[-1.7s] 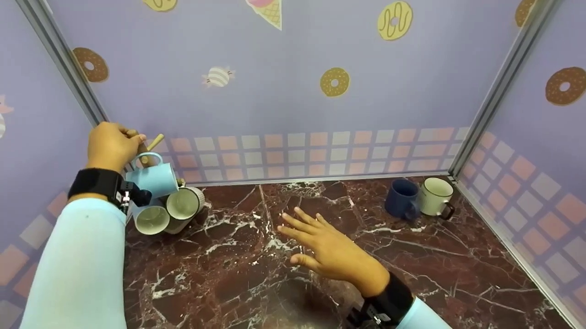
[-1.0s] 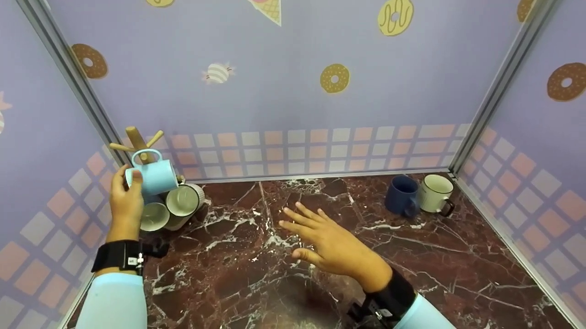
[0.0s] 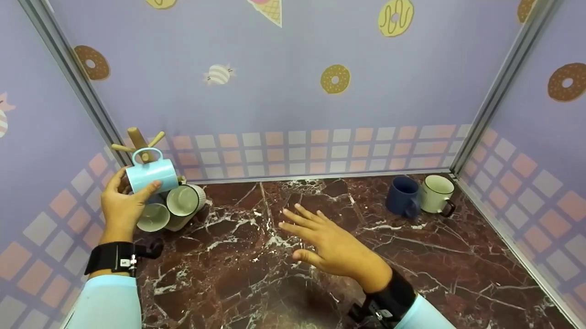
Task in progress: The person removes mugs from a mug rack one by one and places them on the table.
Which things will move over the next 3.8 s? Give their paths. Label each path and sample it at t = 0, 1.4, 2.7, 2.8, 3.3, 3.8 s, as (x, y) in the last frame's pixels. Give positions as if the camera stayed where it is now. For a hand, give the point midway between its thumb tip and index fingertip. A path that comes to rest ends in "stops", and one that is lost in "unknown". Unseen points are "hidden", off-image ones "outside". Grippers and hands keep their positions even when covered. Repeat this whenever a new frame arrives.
light blue mug: (152, 175) (240, 183) (289, 227) (289, 228) (290, 228) (298, 211)
left hand: (140, 170) (242, 178) (293, 224) (293, 226) (294, 226) (286, 206)
right hand: (281, 236) (292, 219) (302, 216) (301, 220) (308, 226) (317, 213)

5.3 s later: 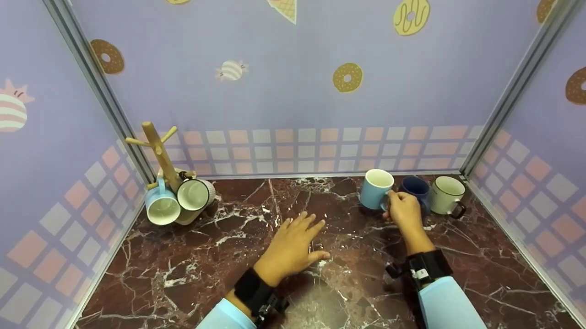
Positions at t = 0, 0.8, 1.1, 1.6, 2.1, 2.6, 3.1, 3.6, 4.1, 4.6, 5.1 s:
left hand: (324, 234) (334, 251) (333, 250) (331, 251) (327, 243) (311, 223) (275, 196) (255, 187) (212, 158) (159, 129) unknown
right hand: (385, 194) (388, 198) (387, 201) (388, 201) (392, 187) (366, 181) (336, 190) (323, 201) (319, 207) (310, 215) unknown

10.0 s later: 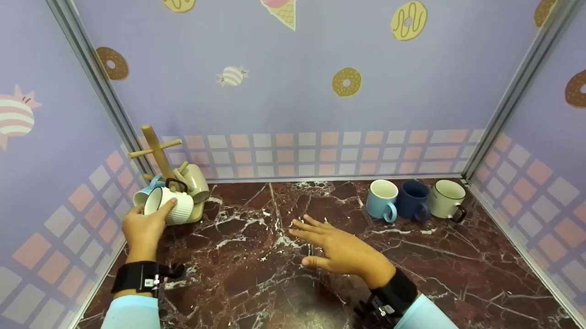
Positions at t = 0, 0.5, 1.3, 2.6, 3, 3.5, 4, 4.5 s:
white ribbed mug with black handle: (170, 206) (164, 201) (254, 182) (301, 217) (300, 219) (301, 216) (316, 203) (332, 199)
left hand: (156, 198) (158, 193) (249, 172) (302, 212) (302, 215) (301, 210) (297, 199) (308, 208)

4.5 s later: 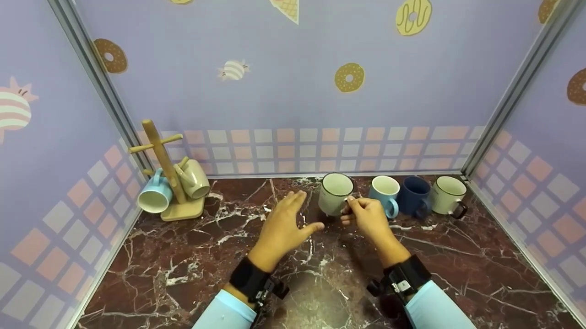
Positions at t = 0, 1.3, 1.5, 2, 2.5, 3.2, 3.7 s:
white ribbed mug with black handle: (335, 195) (348, 195) stops
left hand: (310, 204) (324, 223) (325, 224) unknown
right hand: (342, 200) (352, 203) (352, 202) (350, 203) (356, 199) (342, 187) unknown

